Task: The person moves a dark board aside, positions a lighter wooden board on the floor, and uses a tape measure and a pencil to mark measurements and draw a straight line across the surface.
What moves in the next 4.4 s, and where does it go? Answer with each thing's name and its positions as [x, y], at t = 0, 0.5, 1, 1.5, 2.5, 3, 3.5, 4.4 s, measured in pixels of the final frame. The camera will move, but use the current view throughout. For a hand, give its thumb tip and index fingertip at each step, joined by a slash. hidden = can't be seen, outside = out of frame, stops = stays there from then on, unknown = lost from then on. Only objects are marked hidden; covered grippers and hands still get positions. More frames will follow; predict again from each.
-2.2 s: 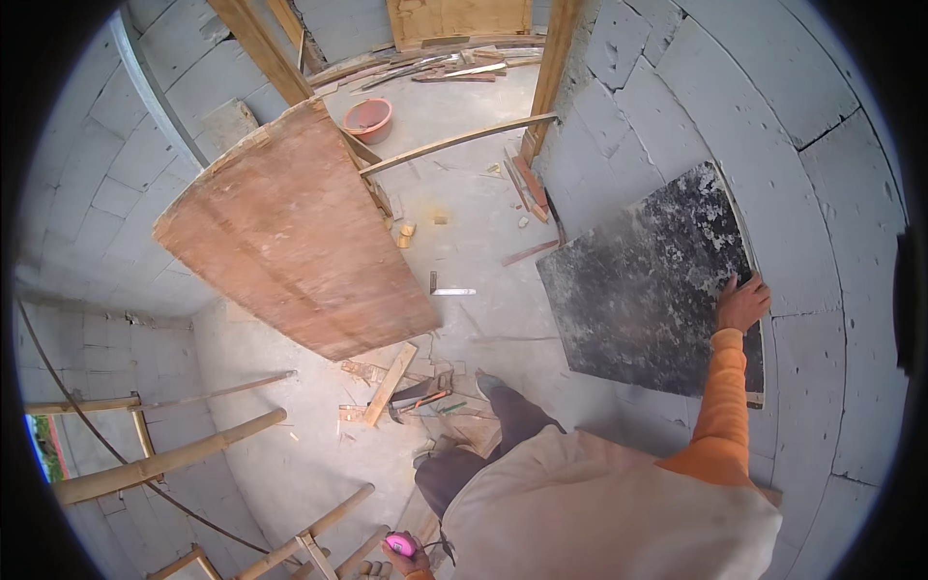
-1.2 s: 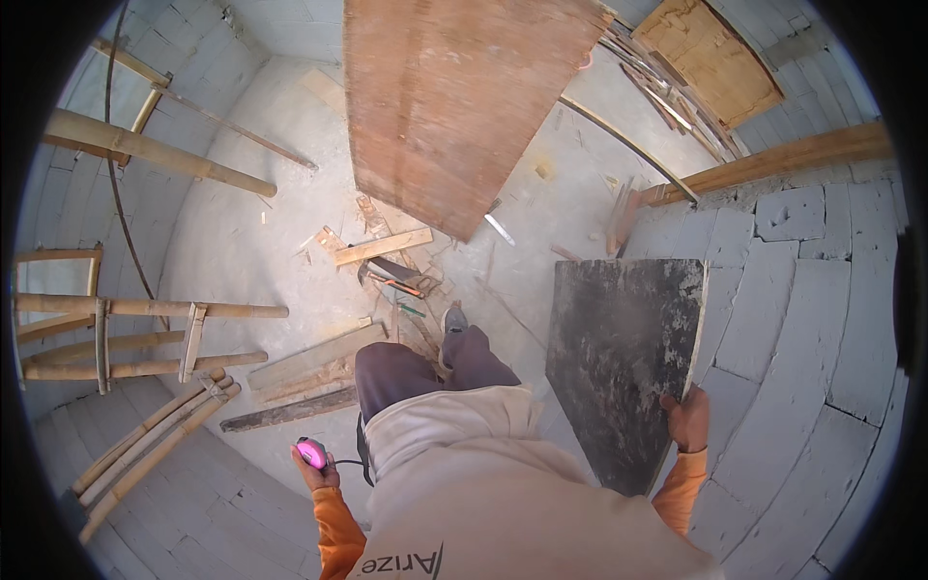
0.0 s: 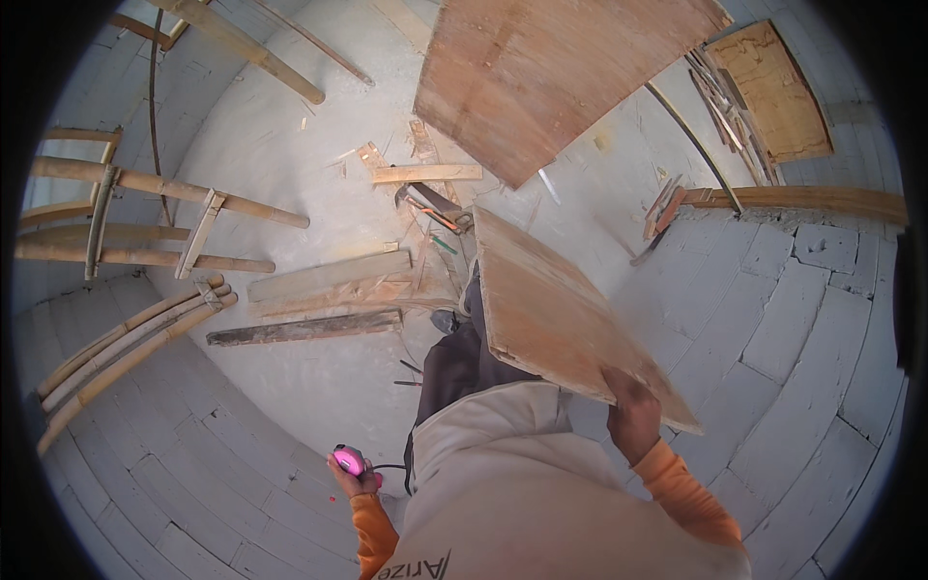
plywood board, black on one side and brown on the other: [558, 316] [566, 269] [416, 180] [310, 256] [308, 403] [349, 345] [361, 313] [367, 327]
pink and teal tape measure: [349, 461] [383, 450] [447, 461] [456, 476] [401, 471] [403, 458] [404, 463] [401, 441]
left hand: [325, 456]/[337, 453] [360, 452]/[371, 444] [429, 467]/[434, 457] [434, 485]/[437, 476] [379, 468]/[386, 463] [381, 461]/[393, 457] [386, 462]/[392, 457] [385, 446]/[391, 442]
right hand: [621, 400]/[608, 370] [681, 306]/[684, 288] [456, 155]/[434, 130] [264, 288]/[246, 280] [339, 461]/[330, 440] [450, 256]/[457, 255] [429, 237]/[436, 248] [423, 224]/[422, 234]

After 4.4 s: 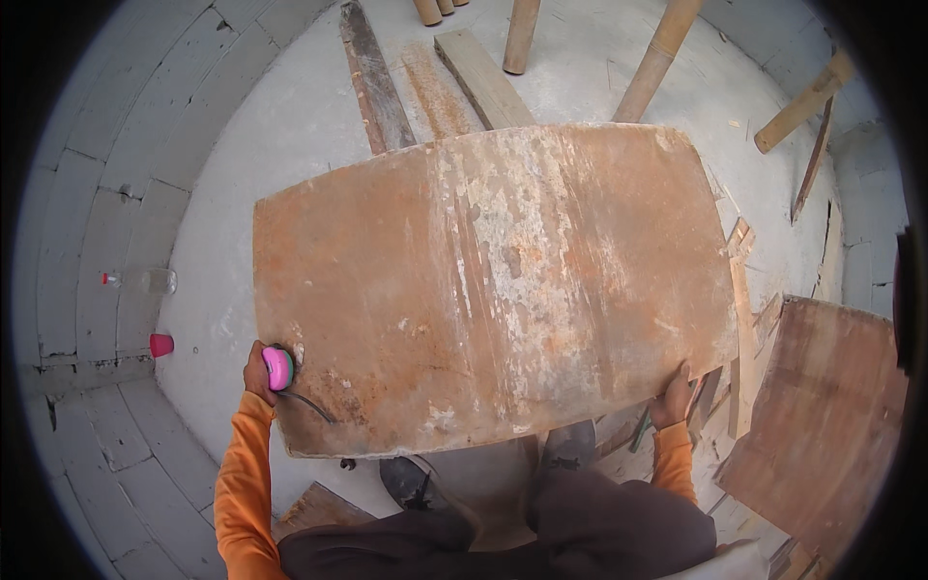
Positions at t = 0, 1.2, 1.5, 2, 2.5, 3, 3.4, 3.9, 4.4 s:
plywood board, black on one side and brown on the other: [493, 283] [507, 292] [500, 290] [498, 292] [493, 296] [447, 283] stops
pink and teal tape measure: [277, 367] [262, 376] [266, 379] [258, 380] [275, 386] [336, 366] [475, 401] [499, 393] [510, 367]
green carpenter pencil: [639, 429] [653, 411] [696, 415] [708, 406] [684, 386] [615, 332] hidden hidden hidden
claw hammer with orange and black handle: [695, 399] [695, 399] [694, 391] [709, 386] [708, 453] hidden hidden hidden hidden
left hand: [262, 338]/[272, 347] [263, 342]/[267, 355] [264, 346]/[270, 354] [253, 340]/[261, 354] [272, 358]/[274, 374] [317, 332]/[329, 355] [432, 373]/[445, 374] [468, 387]/[472, 383] [454, 373]/[450, 371]
right hand: [689, 360]/[665, 354] [645, 417]/[656, 414] [687, 410]/[699, 412] [702, 414]/[714, 415] [715, 481]/[731, 481] [586, 342]/[595, 347] [440, 397]/[446, 403] [490, 422]/[493, 380] [520, 388]/[512, 347]

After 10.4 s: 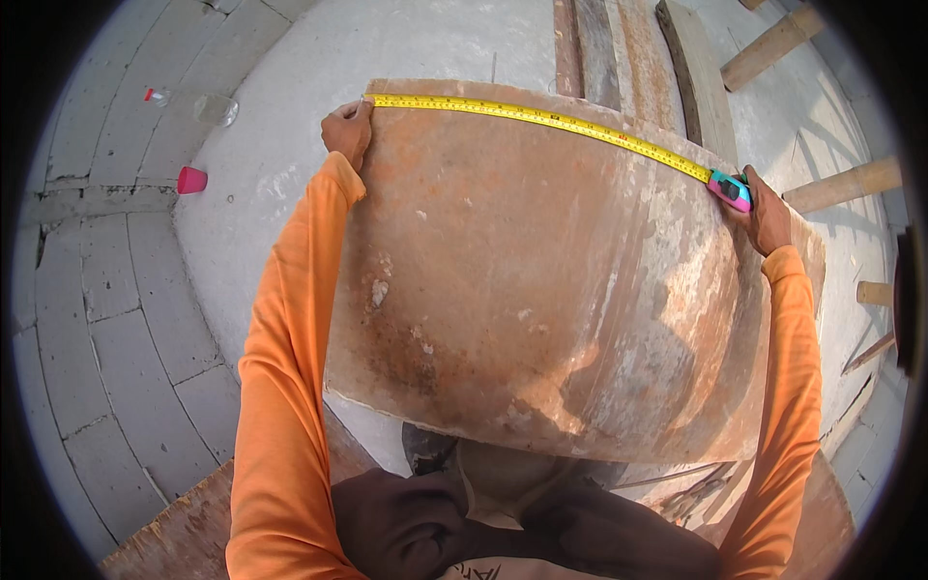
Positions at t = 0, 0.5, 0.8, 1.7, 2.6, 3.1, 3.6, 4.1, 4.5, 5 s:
pink and teal tape measure: [731, 191] [729, 190] [729, 191] [730, 191] [728, 189] [730, 191] [738, 186] [751, 193] stops
right hand: [729, 199]/[744, 174] [727, 198]/[743, 171] [728, 201]/[745, 167] [727, 199]/[744, 175] [729, 200]/[745, 171] [727, 200]/[743, 177] [737, 205]/[749, 174] [746, 216]/[761, 189] stops

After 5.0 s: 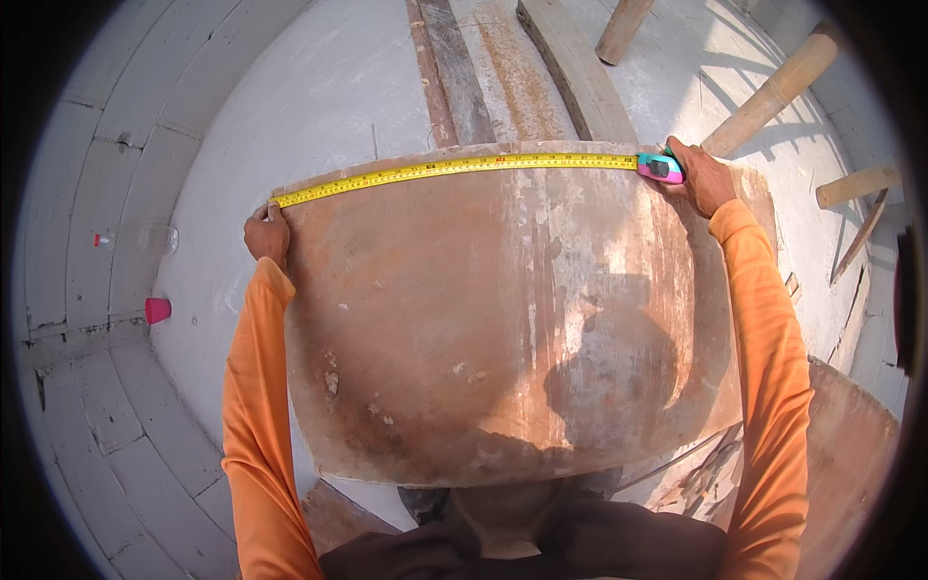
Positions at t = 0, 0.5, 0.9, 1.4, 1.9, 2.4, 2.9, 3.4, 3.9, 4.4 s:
green carpenter pencil: hidden hidden hidden hidden hidden [679, 165] [651, 158] [668, 178] [656, 185] [654, 187]
left hand: [273, 201]/[270, 204] [586, 202]/[578, 163] [627, 200]/[597, 152] [631, 201]/[603, 154] [631, 200]/[602, 155] [630, 201]/[604, 155] [618, 198]/[602, 158] stops
right hand: [665, 181]/[674, 153] [655, 177]/[659, 151] [657, 174]/[661, 147] [665, 170]/[669, 137] [673, 164]/[676, 138] [674, 171]/[670, 155] [668, 183]/[653, 164] [642, 168]/[635, 169] [630, 171]/[632, 164] [629, 172]/[631, 165]

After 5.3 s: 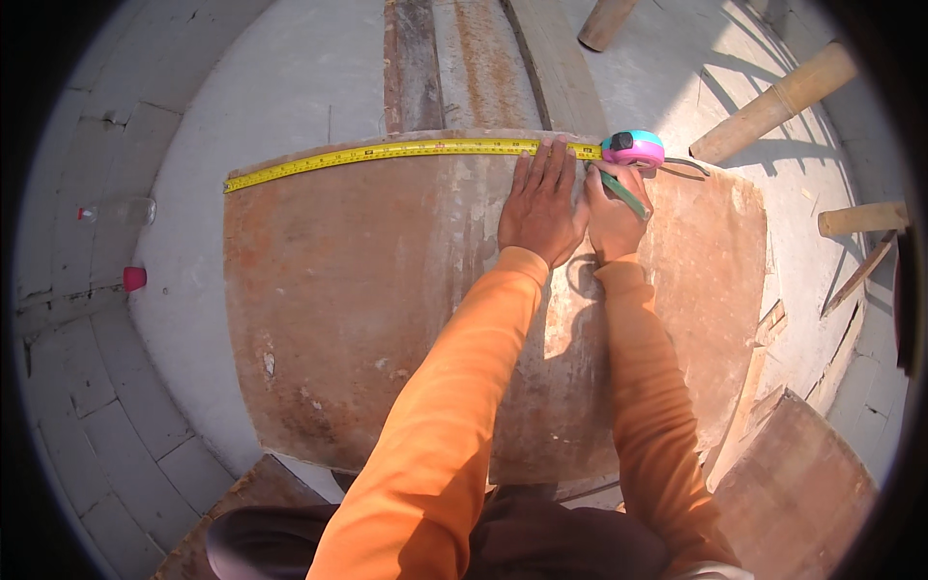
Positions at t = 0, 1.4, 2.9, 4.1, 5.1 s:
pink and teal tape measure: [632, 149] hidden [625, 150] [600, 445] [593, 464]
green carpenter pencil: [621, 193] [619, 195] [660, 145] [644, 478] [625, 500]
right hand: [593, 173]/[598, 164] [590, 176]/[594, 169] [645, 115]/[638, 109] [639, 446]/[627, 426] [623, 460]/[613, 450]

